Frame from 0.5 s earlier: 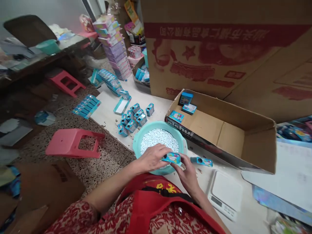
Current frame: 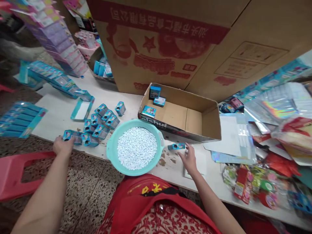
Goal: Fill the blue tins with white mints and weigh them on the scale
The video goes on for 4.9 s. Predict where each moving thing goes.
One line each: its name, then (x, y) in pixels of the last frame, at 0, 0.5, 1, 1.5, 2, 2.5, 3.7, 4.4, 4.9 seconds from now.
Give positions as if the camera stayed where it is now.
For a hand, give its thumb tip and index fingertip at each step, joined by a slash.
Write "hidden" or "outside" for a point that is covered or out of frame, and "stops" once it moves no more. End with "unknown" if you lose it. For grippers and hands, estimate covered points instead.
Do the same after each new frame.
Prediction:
blue mint tin: (72, 136) (76, 130) stops
blue mint tin: (177, 147) (182, 148) (167, 150) (147, 149) (147, 148) (189, 157) (185, 152) (185, 152) (188, 151)
white digital scale: (195, 165) (195, 165) (195, 165) (195, 165) (195, 165) (195, 165) (182, 156) stops
left hand: (74, 136)/(68, 139) (97, 139)/(95, 135) (148, 151)/(144, 151) (134, 130)/(135, 137) (143, 128)/(141, 137) (142, 140)/(137, 135) unknown
right hand: (178, 151)/(183, 143) (180, 151)/(184, 149) (163, 150)/(166, 145) (145, 152)/(149, 147) (144, 150)/(147, 145) (187, 160)/(191, 154) (199, 155)/(190, 157) (198, 168)/(195, 168) (189, 155)/(192, 150)

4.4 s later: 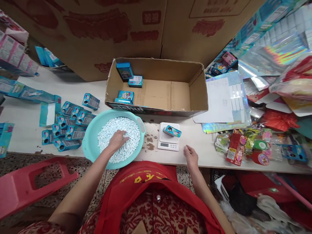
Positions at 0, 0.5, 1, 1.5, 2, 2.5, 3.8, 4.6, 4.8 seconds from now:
blue mint tin: (172, 131) (174, 132) (101, 128) (88, 111) (90, 114) stops
blue mint tin: (125, 71) (125, 71) (125, 71) (125, 71) (126, 79) (144, 116) (121, 140) (120, 143) (119, 142)
left hand: (128, 136)/(127, 133) (127, 142)/(129, 138) (99, 132)/(93, 123) (89, 113)/(86, 110) (121, 127)/(116, 122) (125, 143)/(124, 138) (115, 131)/(114, 133) (94, 127)/(99, 131) (94, 127)/(98, 131)
right hand: (186, 146)/(185, 145) (172, 136)/(177, 129) (130, 125)/(133, 112) (125, 79)/(126, 68) (124, 80)/(124, 71) (144, 120)/(150, 108) (111, 154)/(123, 130) (115, 148)/(114, 140) (114, 148)/(112, 140)

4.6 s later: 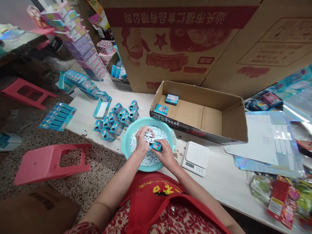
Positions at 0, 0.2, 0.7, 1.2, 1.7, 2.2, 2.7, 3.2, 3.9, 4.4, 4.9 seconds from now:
blue mint tin: (156, 146) (155, 145) (155, 145) (156, 142) (155, 141) (168, 138) (163, 140) (156, 144) stops
left hand: (147, 126)/(147, 130) (148, 126)/(147, 129) (149, 125)/(148, 130) (148, 124)/(148, 128) (152, 125)/(151, 128) (155, 131)/(155, 131) (157, 147)/(155, 146) (145, 127)/(145, 131) (148, 124)/(149, 130) stops
right hand: (152, 149)/(153, 141) (152, 148)/(152, 141) (152, 147)/(153, 140) (153, 145)/(154, 138) (153, 143)/(154, 136) (165, 144)/(168, 136) (161, 142)/(163, 136) (154, 146)/(154, 140) stops

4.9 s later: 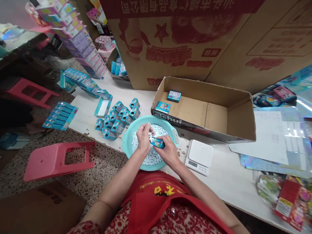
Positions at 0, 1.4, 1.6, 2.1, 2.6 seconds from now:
blue mint tin: (157, 142) (159, 145) (161, 145) (186, 149) (211, 150)
left hand: (150, 122)/(150, 127) (152, 125)/(151, 129) (147, 124)/(146, 128) (148, 142)/(144, 136) (161, 149)/(156, 143)
right hand: (156, 145)/(156, 138) (156, 148)/(157, 141) (158, 149)/(160, 141) (186, 152)/(190, 146) (207, 143)/(220, 139)

